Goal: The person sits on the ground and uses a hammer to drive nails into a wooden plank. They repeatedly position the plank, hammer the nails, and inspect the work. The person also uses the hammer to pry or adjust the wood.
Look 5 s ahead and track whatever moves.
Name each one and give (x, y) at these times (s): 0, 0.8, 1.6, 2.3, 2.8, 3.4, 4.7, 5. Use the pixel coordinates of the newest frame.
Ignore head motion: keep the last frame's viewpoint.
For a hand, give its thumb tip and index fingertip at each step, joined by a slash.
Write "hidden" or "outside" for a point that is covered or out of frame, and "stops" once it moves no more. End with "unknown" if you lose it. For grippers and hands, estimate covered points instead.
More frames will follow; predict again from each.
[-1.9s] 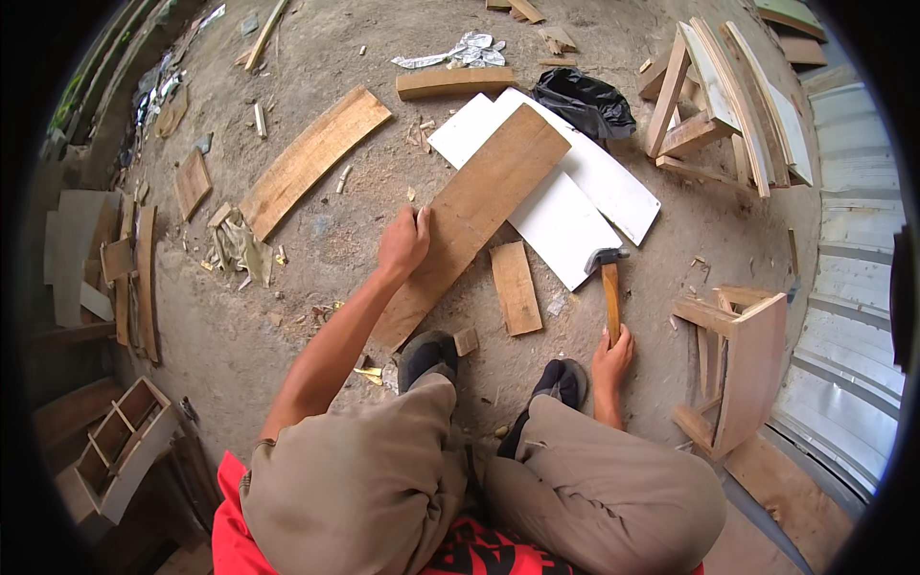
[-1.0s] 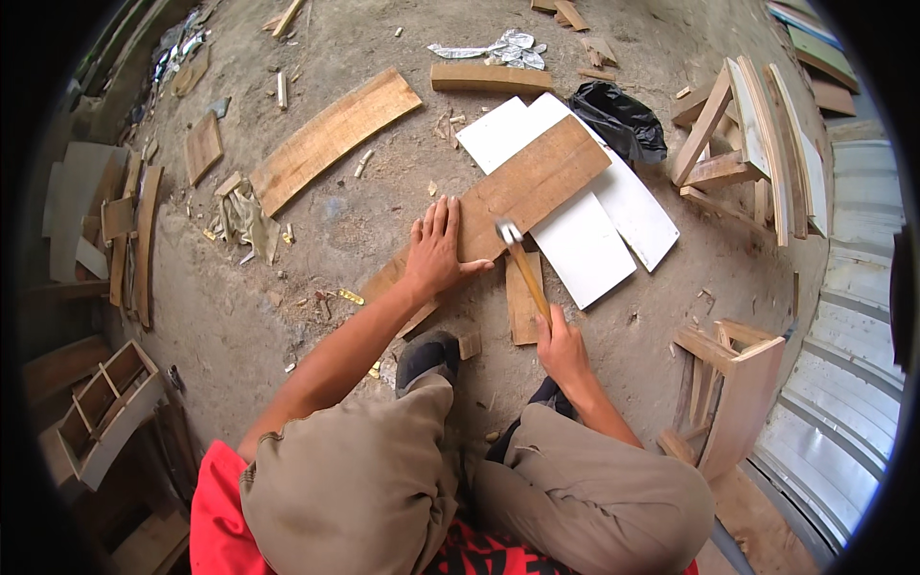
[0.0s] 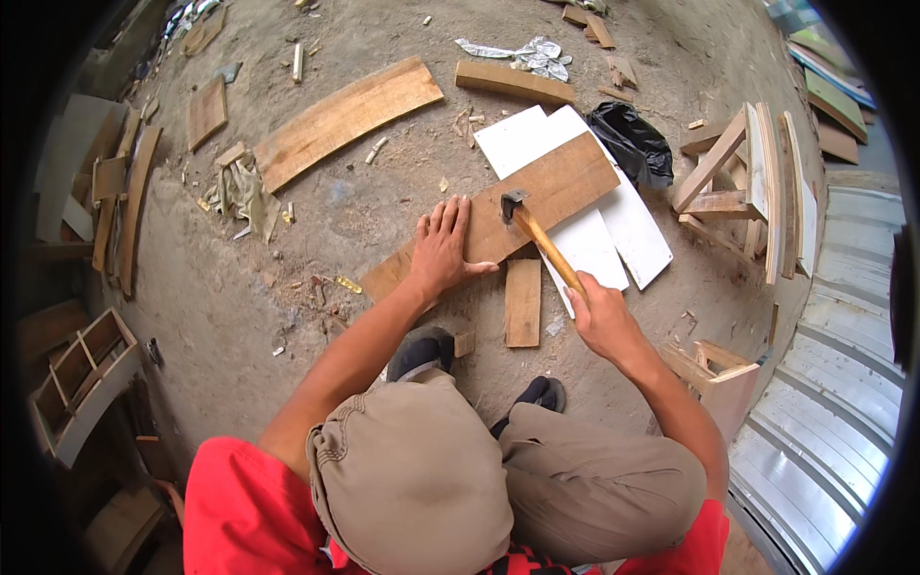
claw hammer with wooden handle: (540, 240) (558, 237) (542, 263) (542, 262) (555, 266) (528, 247) (541, 260) (635, 206)
right hand: (574, 291)/(580, 275) (567, 308)/(577, 287) (553, 316)/(564, 299) (547, 319)/(559, 298) (551, 317)/(562, 298) (543, 298)/(554, 281) (538, 313)/(543, 317) (593, 285)/(582, 278)

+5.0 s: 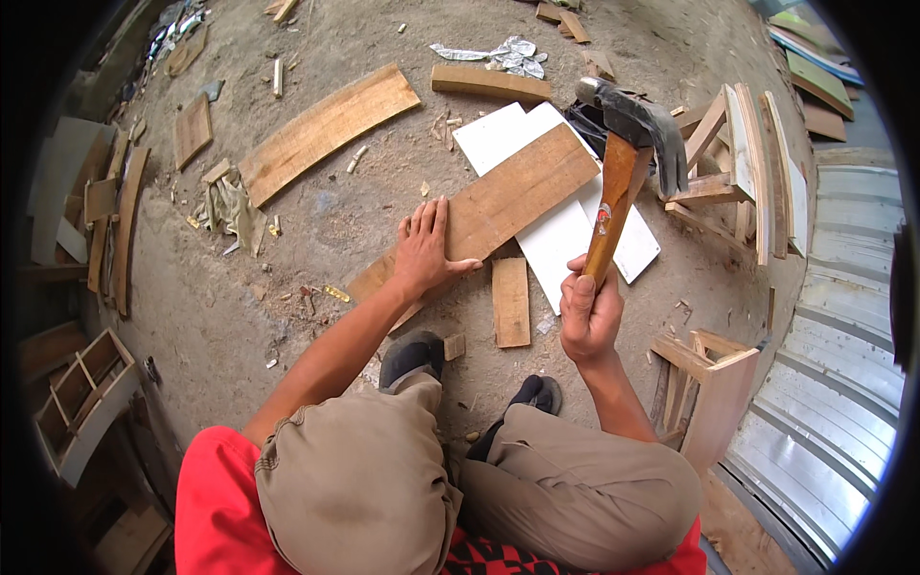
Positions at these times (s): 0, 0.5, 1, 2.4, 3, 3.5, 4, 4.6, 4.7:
claw hammer with wooden handle: (615, 194) (495, 240) (500, 221) (609, 192) (625, 191) (540, 194) (508, 225) (619, 243) (615, 242)
wide brown wooden plank: (483, 216) (488, 212) (479, 215) (477, 214) (479, 212) (476, 215) (478, 209) (486, 171) (488, 168)
left hand: (480, 267)/(441, 198) (480, 270)/(437, 206) (482, 267)/(437, 198) (479, 266)/(433, 198) (479, 263)/(434, 196) (479, 261)/(432, 195) (476, 271)/(431, 195) (449, 243)/(475, 201) (449, 241)/(480, 196)
right hand: (577, 277)/(566, 271) (522, 305)/(529, 293) (516, 283)/(525, 289) (582, 285)/(561, 293) (582, 275)/(563, 282) (540, 270)/(538, 287) (525, 291)/(522, 301) (586, 311)/(586, 307) (583, 311)/(583, 307)

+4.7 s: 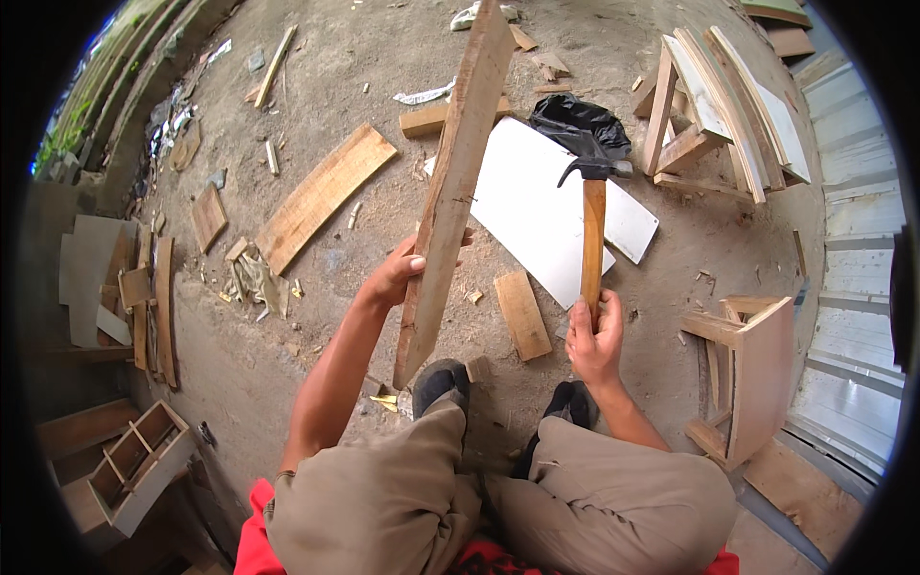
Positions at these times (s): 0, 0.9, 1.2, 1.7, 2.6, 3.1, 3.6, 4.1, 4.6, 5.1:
claw hammer with wooden handle: (594, 227) (559, 231) (520, 218) (548, 239) (627, 268) (633, 308) (676, 337) (658, 294) (716, 266) (626, 106)
wide brown wooden plank: (453, 194) (380, 197) (403, 166) (417, 183) (633, 282) (556, 329) (755, 61) (686, 397) (729, 337) (592, 157)
left hand: (427, 266)/(459, 221) (303, 189)/(324, 164) (344, 161)/(352, 137) (121, 191)/(282, 6) (709, 257)/(635, 180) outside/(583, 303) (800, 248)/(638, 323) (793, 331)/(669, 350) (776, 210)/(674, 307) (336, 41)/(388, 74)
right hand: (578, 303)/(583, 300) (559, 316)/(565, 307) (550, 305)/(565, 285) (584, 322)/(598, 298) (638, 350)/(642, 336) (657, 352)/(652, 382) (678, 338)/(689, 384) (701, 338)/(720, 376) (755, 293)/(783, 353) (632, 136)/(632, 187)

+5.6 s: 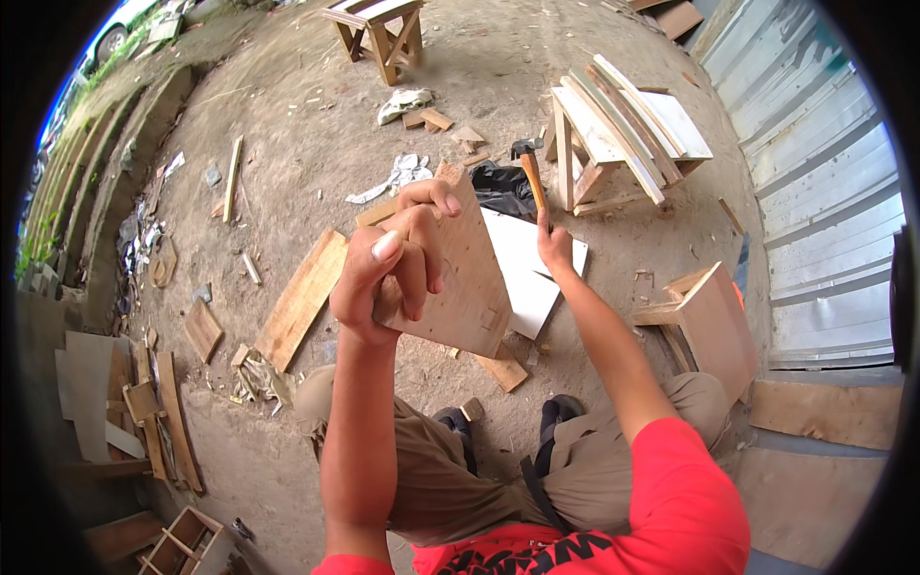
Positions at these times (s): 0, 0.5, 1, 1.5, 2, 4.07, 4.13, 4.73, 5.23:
claw hammer with wooden handle: (535, 183) (544, 235) (534, 294) (536, 296) (536, 297) (538, 173) (541, 172) (542, 168) (518, 245)
wide brown wooden plank: (460, 273) (429, 260) (424, 270) (423, 271) (420, 282) (473, 273) (477, 269) (461, 251) (406, 247)
left hand: (380, 237)/(412, 313) (332, 196)/(373, 241) (348, 180)/(375, 234) (335, 178)/(363, 227) (346, 191)/(370, 243) (396, 191)/(399, 247) (398, 182)/(402, 240) (372, 172)/(385, 231) (303, 147)/(326, 196)
right hand: (537, 210)/(543, 242) (578, 274)/(598, 307) (570, 324)/(588, 336) (557, 329)/(572, 340) (561, 324)/(573, 328) (551, 199)/(574, 234) (554, 199)/(575, 228) (551, 198)/(564, 229) (557, 277)/(572, 296)

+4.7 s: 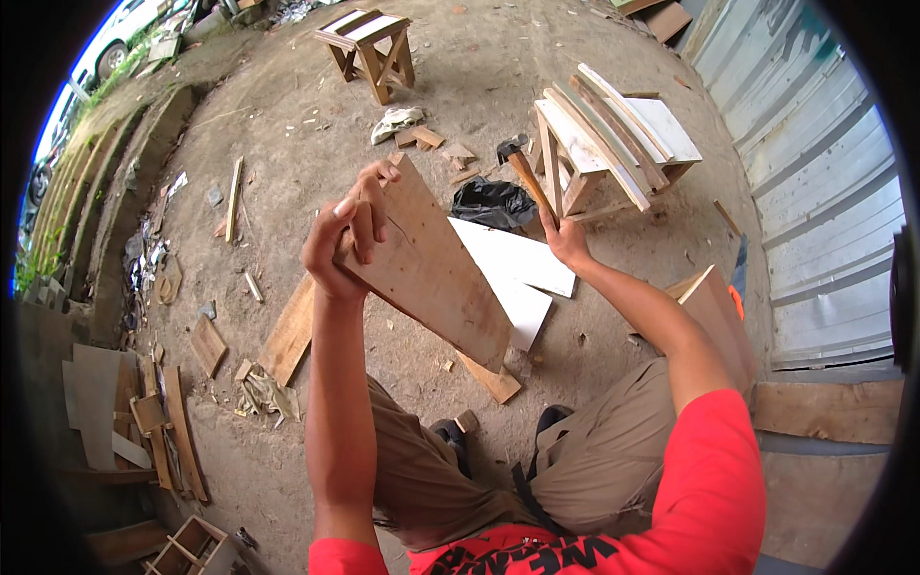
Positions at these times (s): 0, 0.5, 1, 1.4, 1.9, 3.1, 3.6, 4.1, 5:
claw hammer with wooden handle: (530, 181) (503, 259) (492, 287) (500, 291) (504, 295) (564, 332) (592, 328) (541, 191) (515, 204)
wide brown wooden plank: (431, 269) (383, 266) (379, 273) (390, 272) (393, 278) (481, 353) (462, 332) (445, 313) (396, 288)
left hand: (346, 200)/(362, 252) (286, 178)/(310, 222) (307, 172)/(335, 219) (325, 174)/(357, 219) (333, 169)/(365, 225) (510, 287)/(485, 303) (597, 264)/(561, 288) (447, 200)/(447, 248) (269, 230)/(316, 278)
right hand: (540, 211)/(555, 241) (541, 290)/(559, 308) (529, 313)/(550, 325) (532, 318)/(550, 332) (536, 321)/(554, 331) (584, 346)/(602, 349) (639, 344)/(663, 347) (567, 210)/(591, 254) (536, 229)/(551, 265)

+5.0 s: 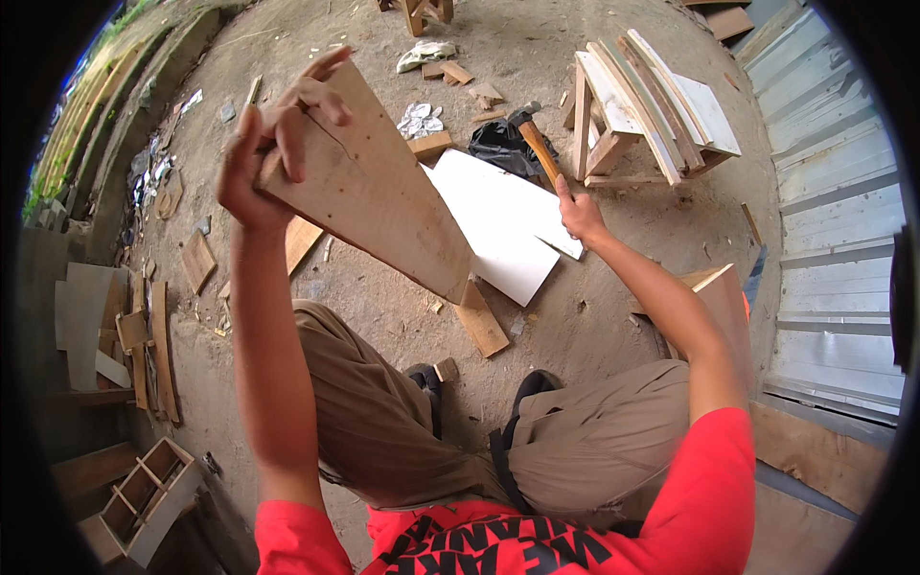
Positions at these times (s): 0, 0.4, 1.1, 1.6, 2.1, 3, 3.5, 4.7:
claw hammer with wooden handle: (539, 148) (521, 200) (571, 167) (537, 260) (547, 287) (529, 288) (528, 305) (529, 297)
wide brown wooden plank: (381, 194) (375, 201) (354, 205) (418, 266) (438, 270) hidden hidden (439, 273)
left hand: (245, 114)/(291, 173) (228, 111)/(267, 165) (246, 165)/(242, 183) (316, 297)/(321, 301) (405, 307)/(368, 269) unknown
right hand: (557, 178)/(567, 220) (544, 225)/(559, 266) (593, 200)/(590, 237) (541, 310)/(549, 307) (548, 333)/(557, 321) (535, 329)/(543, 314) (533, 343)/(539, 327) (531, 339)/(536, 333)

